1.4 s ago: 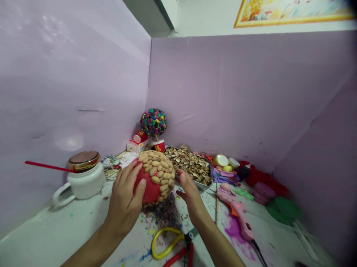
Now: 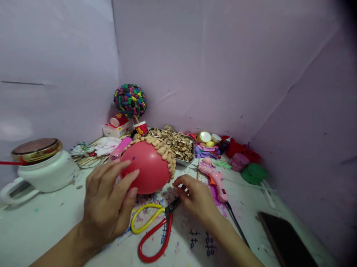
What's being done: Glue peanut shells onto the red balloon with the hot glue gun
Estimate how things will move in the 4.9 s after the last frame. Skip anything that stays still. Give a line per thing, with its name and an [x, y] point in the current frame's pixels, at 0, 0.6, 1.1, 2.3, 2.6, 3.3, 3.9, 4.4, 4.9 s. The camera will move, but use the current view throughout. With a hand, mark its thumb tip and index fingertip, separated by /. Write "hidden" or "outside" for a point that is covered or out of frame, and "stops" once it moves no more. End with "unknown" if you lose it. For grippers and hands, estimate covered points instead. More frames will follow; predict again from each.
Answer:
scissors with red and yellow handles: [160, 220] [160, 220] [160, 220] [166, 211] [166, 202] [168, 208] stops
small peanut shell piece: [175, 186] [179, 180] [180, 189] [199, 186] [198, 184] [191, 184] [187, 188] [185, 191] [184, 191]
left hand: [131, 189]/[140, 172] [180, 201]/[184, 210] [180, 191]/[178, 198] [150, 221]/[162, 209] [171, 212]/[169, 202] [164, 230]/[174, 198] [164, 226]/[172, 198] [162, 223]/[174, 202] [170, 224]/[179, 222]
right hand: [179, 189]/[173, 188] [180, 182]/[178, 183] [184, 194]/[181, 188] [198, 180]/[200, 187] [198, 180]/[199, 187] [192, 183]/[196, 192] [189, 189]/[189, 195] [186, 192]/[187, 199] [185, 190]/[187, 198]

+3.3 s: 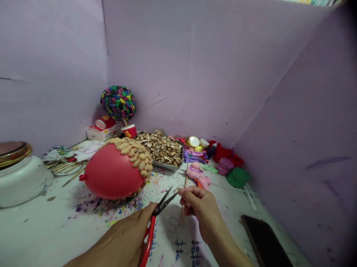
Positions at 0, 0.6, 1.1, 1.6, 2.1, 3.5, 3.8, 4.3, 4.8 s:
scissors with red and yellow handles: [153, 219] [152, 220] [152, 221] [151, 222] [145, 229] [141, 213] [143, 216] [134, 237] [134, 237]
small peanut shell piece: [177, 191] [174, 196] [171, 199] [170, 199] [169, 201] hidden [166, 205] [170, 200] [168, 206]
left hand: [147, 243]/[160, 207] [147, 239]/[158, 207] [145, 236]/[160, 211] [154, 236]/[163, 234] [158, 244]/[154, 248] [133, 215]/[137, 208] [138, 221]/[141, 210] [171, 203]/[171, 208] [166, 203]/[166, 214]
right hand: [179, 190]/[182, 199] [175, 196]/[175, 202] [172, 200]/[173, 208] [171, 198]/[172, 207] [170, 200]/[172, 208] [156, 213]/[154, 215] [168, 199]/[167, 205] [171, 196]/[171, 203] [170, 201]/[169, 205]

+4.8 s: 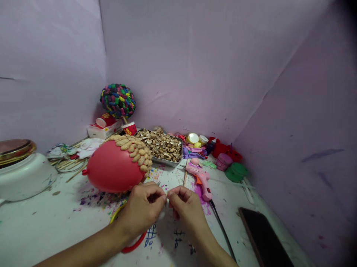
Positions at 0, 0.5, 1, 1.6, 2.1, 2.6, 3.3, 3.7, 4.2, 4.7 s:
pink hot glue gun: [200, 177] [200, 177] [200, 177] [200, 177] [200, 177] [201, 174] [220, 172] [208, 193] [199, 205] hidden
small peanut shell piece: [167, 198] [166, 198] [165, 201] [165, 202] [168, 200] [193, 198] [183, 190] [166, 185] stops
left hand: [165, 196]/[165, 205] [164, 197]/[163, 204] [164, 195]/[165, 201] [159, 203]/[161, 211] [162, 198]/[163, 205] [189, 199]/[187, 200] [178, 194]/[179, 195] [163, 187]/[162, 191] stops
right hand: [169, 194]/[168, 198] [168, 193]/[168, 200] [171, 202]/[169, 207] [173, 211]/[170, 212] [189, 187]/[187, 190] [202, 184]/[203, 188] [207, 186]/[208, 179] [209, 208]/[200, 209] [199, 221]/[194, 214] unknown

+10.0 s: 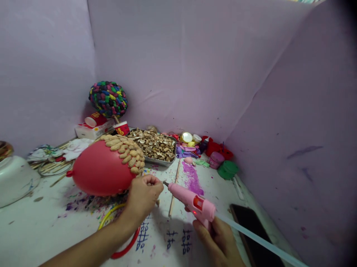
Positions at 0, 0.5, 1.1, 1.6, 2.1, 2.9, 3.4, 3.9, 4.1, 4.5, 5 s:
pink hot glue gun: [196, 205] [198, 204] [199, 203] [198, 203] [199, 202] [200, 202] [200, 202] [201, 201] [202, 202] [197, 204] [197, 204]
right hand: [195, 223]/[191, 209] [196, 220]/[190, 212] [197, 219]/[192, 211] [197, 219]/[192, 209] [199, 220]/[194, 208] [200, 220]/[193, 211] [200, 219]/[194, 213] [200, 219]/[196, 213] [199, 219]/[195, 213] [198, 220]/[192, 215] [198, 219]/[192, 216]

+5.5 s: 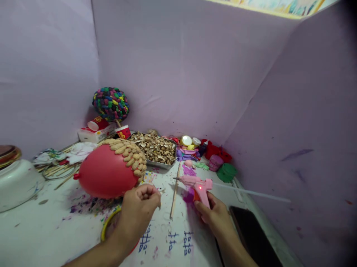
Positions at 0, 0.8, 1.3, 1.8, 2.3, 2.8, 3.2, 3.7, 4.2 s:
red balloon partly covered in peanut shells: [112, 169] [112, 169] [107, 170] [106, 172] [97, 183] [92, 188] [97, 189] [97, 190] [102, 185]
pink hot glue gun: [200, 187] [192, 185] stops
small peanut shell piece: [160, 191] [99, 158] [76, 151] [80, 156] [54, 169] [76, 197] [78, 197] [82, 192] [87, 178]
left hand: [160, 194]/[158, 200] [95, 165]/[93, 168] [75, 147]/[71, 153] [77, 154]/[76, 156] [52, 173]/[51, 175] [64, 198]/[69, 203] [68, 201]/[66, 213] [71, 200]/[74, 209] [63, 195]/[84, 181]
right hand: [196, 199]/[196, 196] [179, 176]/[180, 178] [145, 159]/[139, 161] [123, 182]/[141, 158] [108, 197]/[132, 165] [98, 207]/[127, 172] [100, 209]/[127, 173] [101, 210]/[126, 175] [111, 200]/[135, 169]

